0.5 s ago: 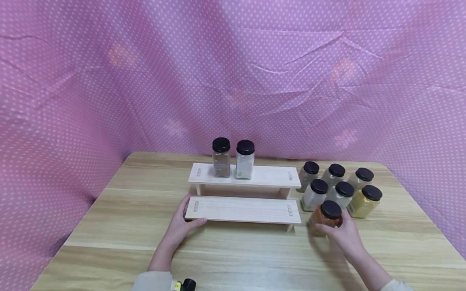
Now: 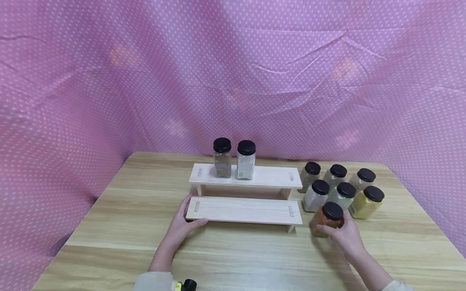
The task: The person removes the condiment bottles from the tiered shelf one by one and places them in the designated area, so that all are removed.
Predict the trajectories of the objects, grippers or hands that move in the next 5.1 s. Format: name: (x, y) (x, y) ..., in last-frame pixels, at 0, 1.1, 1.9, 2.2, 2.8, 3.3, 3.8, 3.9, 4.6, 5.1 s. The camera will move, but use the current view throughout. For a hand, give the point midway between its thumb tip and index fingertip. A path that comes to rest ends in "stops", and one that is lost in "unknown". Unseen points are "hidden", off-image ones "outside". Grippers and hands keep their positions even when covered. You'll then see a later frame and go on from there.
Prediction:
right hand: (320, 217) (322, 213) (324, 194) (318, 184) (288, 171) (264, 170) (247, 164) (245, 163) (240, 159) (242, 163)

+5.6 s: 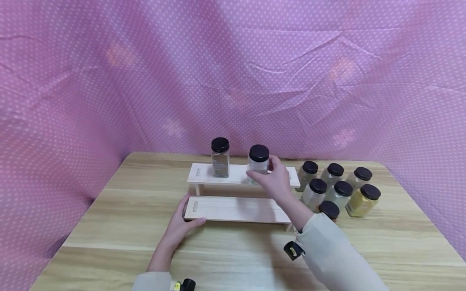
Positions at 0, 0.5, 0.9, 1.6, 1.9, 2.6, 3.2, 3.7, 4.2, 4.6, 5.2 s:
black-lidded jar of white seasoning: (257, 165) (277, 167) (293, 170) (339, 178) (354, 182) (370, 200) (360, 213) (355, 219) (351, 222) stops
right hand: (251, 165) (269, 168) (284, 170) (330, 178) (345, 182) (363, 200) (353, 214) (347, 219) (343, 221) stops

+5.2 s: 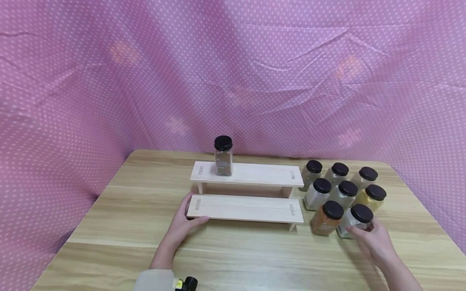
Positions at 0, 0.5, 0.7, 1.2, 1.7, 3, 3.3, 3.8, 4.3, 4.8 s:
right hand: (346, 220) (350, 216) (357, 211) (360, 198) (351, 179) (271, 164) (257, 164) (238, 163) (226, 161) (218, 156)

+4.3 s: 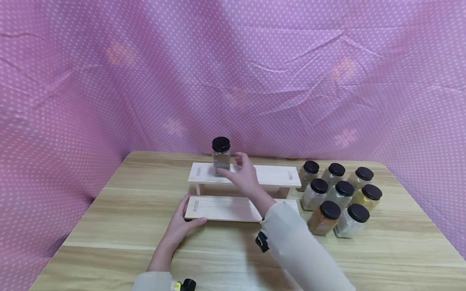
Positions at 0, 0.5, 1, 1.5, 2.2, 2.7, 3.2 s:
black-lidded jar of brown spice: (221, 157) (222, 156) (221, 157) (223, 159) (244, 158) (265, 158) (292, 158)
right hand: (223, 162) (216, 157) (216, 156) (217, 158) (236, 158) (259, 158) (283, 159)

